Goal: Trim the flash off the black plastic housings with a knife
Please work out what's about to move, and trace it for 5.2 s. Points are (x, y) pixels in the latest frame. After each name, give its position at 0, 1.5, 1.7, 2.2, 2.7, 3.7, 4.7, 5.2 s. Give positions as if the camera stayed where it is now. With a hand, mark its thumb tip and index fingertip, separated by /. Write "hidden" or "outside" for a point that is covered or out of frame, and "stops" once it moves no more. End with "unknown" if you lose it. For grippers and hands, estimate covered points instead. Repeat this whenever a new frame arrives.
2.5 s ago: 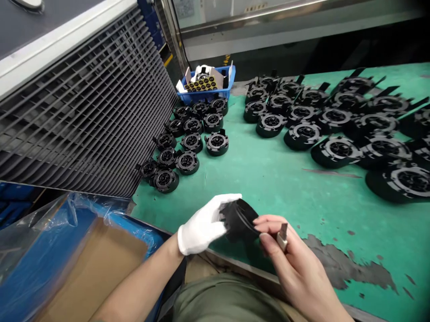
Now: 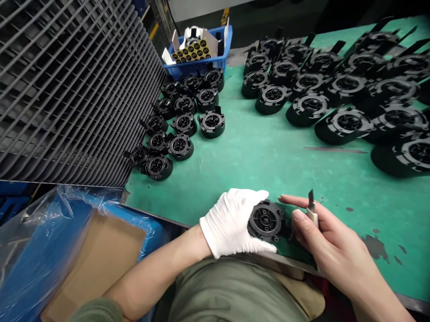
round black plastic housing: (266, 221) (242, 204) (236, 204) (230, 208) (230, 209) (230, 209) (226, 209) (225, 208)
utility knife: (312, 217) (275, 227) (274, 214) (250, 218) (247, 221) (248, 218) (253, 206) (245, 213)
left hand: (277, 257)/(268, 196) (258, 235)/(250, 194) (251, 231)/(245, 191) (233, 218)/(239, 194) (232, 216)/(239, 195) (229, 210)/(239, 194) (227, 214)/(238, 193) (225, 215)/(238, 193)
right hand: (293, 213)/(281, 197) (256, 207)/(241, 200) (259, 207)/(245, 198) (267, 229)/(240, 214) (254, 228)/(242, 230) (252, 227)/(263, 246) (249, 205)/(253, 227) (263, 220)/(259, 234)

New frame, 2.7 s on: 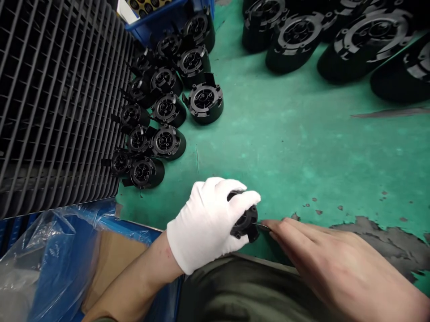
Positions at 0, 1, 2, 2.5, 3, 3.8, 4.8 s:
round black plastic housing: (243, 216) (243, 216) (238, 216) (236, 214) (249, 204) (265, 210) (264, 213)
utility knife: (267, 229) (268, 226) (275, 215) (263, 219) (296, 215) (321, 227) (296, 217)
left hand: (246, 222)/(254, 197) (242, 217)/(253, 197) (239, 220)/(252, 196) (237, 221)/(251, 195) (268, 214)/(238, 170) (258, 219)/(257, 183) (260, 225)/(262, 185)
right hand: (279, 242)/(262, 240) (276, 240)/(295, 268) (271, 218)/(278, 242) (290, 229)/(286, 249) (275, 214)/(283, 228) (312, 232)/(295, 221) (316, 239)/(293, 226)

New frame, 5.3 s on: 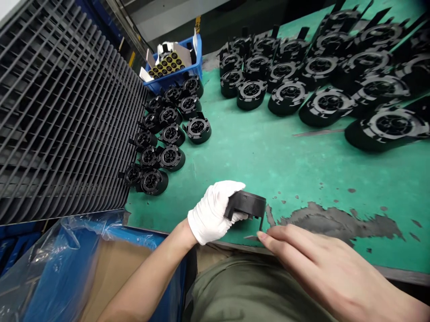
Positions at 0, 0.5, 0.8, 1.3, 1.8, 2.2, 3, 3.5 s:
utility knife: (256, 237) (264, 205) (266, 207) (266, 211) (254, 240) (277, 203) (277, 211) (277, 205)
right hand: (287, 244)/(262, 236) (280, 216)/(266, 211) (294, 221)/(265, 209) (281, 223)/(268, 216) (285, 247)/(261, 238) (280, 208)/(268, 201) (282, 215)/(270, 210) (289, 212)/(262, 196)

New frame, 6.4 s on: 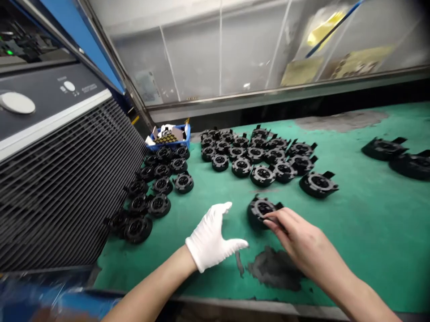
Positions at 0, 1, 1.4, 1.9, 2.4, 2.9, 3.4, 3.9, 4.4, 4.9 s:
round black plastic housing: (263, 212) (222, 252) (223, 254) (223, 254) (224, 256) (224, 253) stops
utility knife: (275, 222) (242, 259) (237, 255) (235, 257) (230, 255) (240, 255) (232, 251) (232, 255) stops
left hand: (246, 246)/(232, 205) (232, 287)/(223, 236) (237, 286)/(224, 246) (236, 285)/(226, 246) (233, 273)/(224, 250) (234, 286)/(225, 240) (236, 288)/(227, 245) (235, 285)/(226, 248) (235, 288)/(227, 243) (242, 286)/(224, 250)
right hand: (267, 223)/(265, 223) (238, 268)/(240, 265) (237, 263)/(249, 269) (232, 259)/(239, 261) (235, 263)/(246, 278) (241, 264)/(233, 256) (261, 274)/(229, 252) unknown

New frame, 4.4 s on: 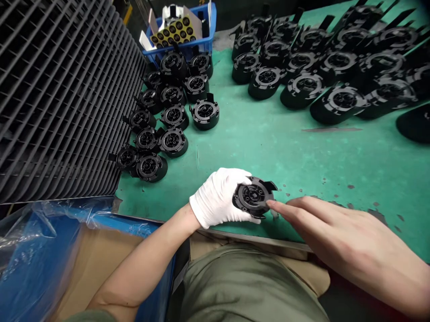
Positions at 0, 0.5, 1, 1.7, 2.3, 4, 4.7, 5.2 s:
utility knife: (267, 205) (267, 203) (270, 200) (272, 204) (285, 208) (287, 201) (285, 196) (304, 186)
left hand: (267, 229)/(259, 188) (276, 229)/(253, 194) (269, 218)/(255, 195) (264, 216)/(252, 191) (270, 221)/(249, 190) (273, 225)/(258, 191) (277, 223)/(261, 189) (279, 228)/(255, 191)
right hand: (313, 222)/(268, 204) (304, 226)/(261, 200) (311, 225)/(261, 199) (306, 223)/(272, 194) (300, 216)/(277, 192) (289, 209)/(293, 212) (291, 203)/(309, 214) (298, 191)/(289, 186)

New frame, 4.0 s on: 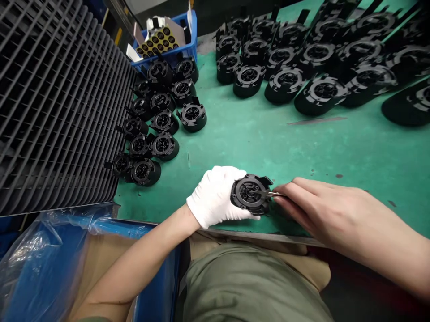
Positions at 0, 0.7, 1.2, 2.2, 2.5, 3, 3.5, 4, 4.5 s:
round black plastic housing: (251, 194) (251, 192) (250, 192) (276, 177) (274, 178) (273, 179) (264, 161) (279, 173) (269, 175)
utility knife: (275, 194) (273, 190) (288, 179) (299, 183) (296, 183) (306, 180) (345, 187) (343, 183) (315, 182)
left hand: (265, 220)/(250, 187) (268, 217)/(253, 184) (272, 222)/(246, 187) (289, 206)/(283, 159) (288, 205)/(281, 159) (288, 208)/(274, 154) (260, 152)/(245, 135) (288, 203)/(289, 144) (274, 203)/(270, 147)
right hand: (276, 202)/(283, 205) (278, 197)/(297, 206) (282, 183)/(276, 179) (317, 190)/(296, 181) (316, 194)/(295, 183) (322, 191)/(303, 178) (334, 188)/(322, 190) (346, 188)/(326, 179) (320, 192)/(301, 175)

